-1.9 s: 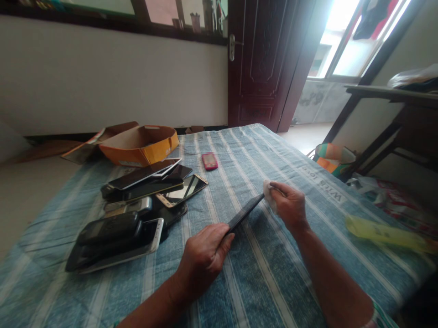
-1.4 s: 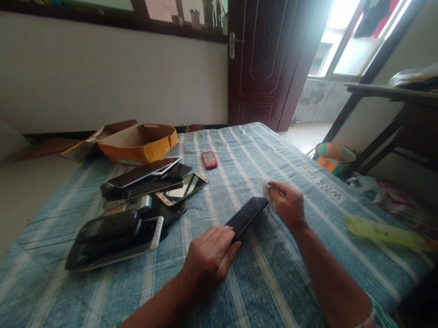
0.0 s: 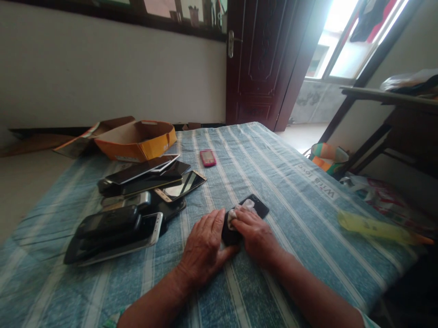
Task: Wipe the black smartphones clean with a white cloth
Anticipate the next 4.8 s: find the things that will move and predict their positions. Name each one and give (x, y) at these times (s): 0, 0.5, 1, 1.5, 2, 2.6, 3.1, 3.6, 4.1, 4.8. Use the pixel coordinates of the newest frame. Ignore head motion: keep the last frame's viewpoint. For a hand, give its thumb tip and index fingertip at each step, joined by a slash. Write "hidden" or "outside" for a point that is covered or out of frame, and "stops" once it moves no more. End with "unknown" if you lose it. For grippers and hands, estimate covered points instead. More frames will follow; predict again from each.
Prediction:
black smartphone: (243, 220) (238, 218) (235, 205) (229, 208) (230, 210) (237, 212) (239, 212) (234, 212) (232, 209) (228, 200)
white cloth: (239, 212) (255, 198) (264, 197) (263, 199) (262, 200) stops
left hand: (234, 243)/(227, 212) (237, 236)/(228, 229) (221, 214)/(220, 220) (211, 208)/(211, 222) (215, 217)/(217, 216) (226, 226)/(230, 218) (231, 230)/(236, 223) (228, 231)/(223, 216) (231, 230)/(224, 213) (225, 217)/(221, 211)
right hand: (242, 225)/(228, 221) (261, 203)/(250, 198) (268, 200)/(263, 195) (267, 200)/(262, 195) (265, 201)/(260, 196) (265, 202)/(260, 197) (263, 203)/(258, 199) (263, 203)/(258, 198) stops

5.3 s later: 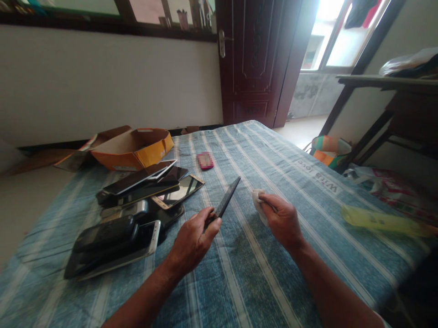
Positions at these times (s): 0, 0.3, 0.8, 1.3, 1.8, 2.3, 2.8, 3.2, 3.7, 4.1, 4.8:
black smartphone: (224, 203) (223, 203) (232, 213) (231, 215) (232, 211) (229, 217) (228, 218) (230, 213) (227, 219) stops
white cloth: (258, 202) (258, 203) (258, 203) (243, 201) (227, 219) (225, 197) (237, 190) (221, 209) (232, 199) (228, 207) (222, 211)
left hand: (220, 218)/(218, 211) (219, 218)/(218, 211) (230, 234)/(221, 214) (229, 239)/(220, 209) (221, 239)/(215, 209) (223, 241)/(212, 207) (221, 242)/(211, 207) (219, 240)/(210, 207) (220, 245)/(210, 209) stops
right hand: (263, 202)/(255, 198) (262, 202)/(255, 198) (262, 202)/(255, 198) (246, 210)/(237, 202) (230, 239)/(216, 235) (227, 209)/(213, 208) (243, 199)/(229, 196) (218, 231)/(206, 229) (241, 208)/(225, 205) (232, 222)/(218, 218) (225, 225)/(213, 225)

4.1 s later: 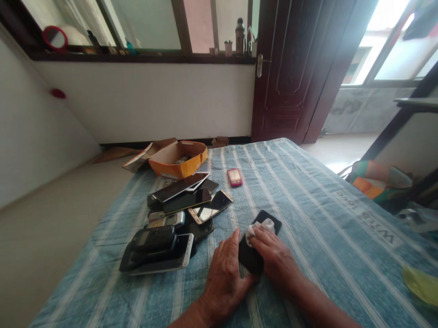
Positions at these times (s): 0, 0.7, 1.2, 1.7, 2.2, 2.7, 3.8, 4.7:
white cloth: (257, 230) (252, 233) (261, 221) stops
left hand: (248, 269)/(241, 231) (248, 269)/(242, 231) (246, 270)/(242, 230) (248, 256)/(247, 228) unknown
right hand: (261, 247)/(247, 239) (254, 249)/(242, 246) (268, 233)/(254, 225) (270, 230)/(257, 221) stops

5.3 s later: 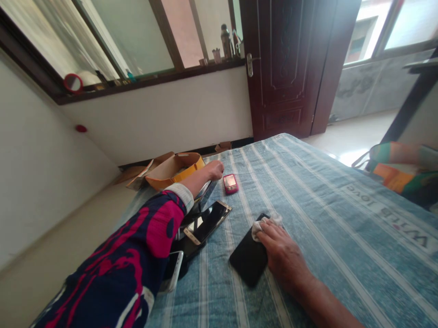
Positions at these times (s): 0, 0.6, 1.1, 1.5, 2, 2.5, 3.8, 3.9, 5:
black smartphone: (251, 251) (251, 251) (251, 251) (251, 251) (251, 251) (251, 251) (260, 249) stops
white cloth: (259, 228) (258, 229) (259, 229) (258, 229) (258, 229) (258, 229) (254, 236) (247, 246) (260, 236)
glossy black smartphone: (207, 192) (209, 182) (207, 184) (201, 187) (211, 191) (220, 194) stops
left hand: (228, 176)/(226, 171) (211, 164)/(216, 161) (208, 168)/(215, 164) (210, 171)/(212, 167) unknown
right hand: (267, 240)/(253, 233) (266, 241)/(252, 233) (267, 240)/(252, 232) (267, 241)/(252, 233) (269, 240)/(252, 233) (270, 241)/(253, 234) (264, 248)/(248, 242) (256, 259)/(240, 255) (270, 249)/(255, 240)

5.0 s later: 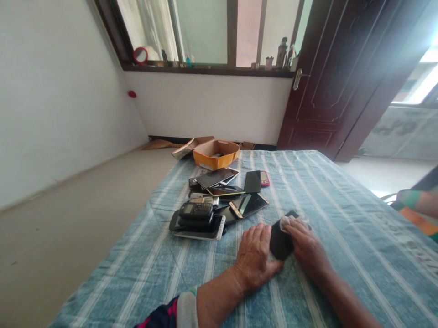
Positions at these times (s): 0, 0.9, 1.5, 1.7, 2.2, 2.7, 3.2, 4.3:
black smartphone: (285, 236) (288, 234) (287, 232) (286, 231) (287, 218) (287, 217) (286, 222) (289, 230)
white cloth: (286, 223) (281, 225) (297, 216) (299, 214) (313, 215) (315, 213) (317, 213) (283, 223)
left hand: (279, 263)/(273, 228) (278, 259)/(273, 227) (280, 258)/(275, 228) (281, 256)/(274, 236) (279, 233)/(273, 229) (277, 229)/(273, 230) (279, 236)/(274, 231) (280, 254)/(277, 231)
right hand: (294, 236)/(280, 225) (283, 237)/(268, 229) (303, 225)/(291, 218) (304, 221)/(295, 215) (315, 212)/(312, 206) (317, 212)/(313, 205) (319, 215)/(312, 208) (285, 238)/(269, 232)

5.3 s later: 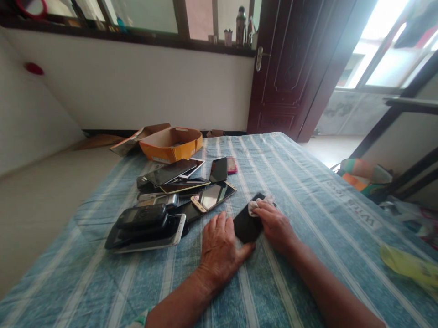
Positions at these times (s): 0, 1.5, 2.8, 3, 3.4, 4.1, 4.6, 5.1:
black smartphone: (251, 220) (256, 226) (264, 221) (263, 227) (269, 226) (258, 225) stops
white cloth: (255, 208) (263, 198) (258, 208) (270, 198) (276, 194) (269, 199) (252, 213) (285, 199)
left hand: (248, 242)/(233, 222) (247, 239)/(252, 227) (251, 247)/(263, 240) (251, 249)/(265, 243) (253, 249)/(265, 243) (241, 232)/(246, 226) (239, 230)/(244, 225) (237, 231)/(242, 225)
right hand: (261, 215)/(248, 211) (269, 209)/(257, 206) (263, 221)/(251, 227) (275, 209)/(262, 212) (282, 197)/(275, 193) (275, 204)/(264, 200) (249, 227)/(241, 230) (289, 198)/(279, 195)

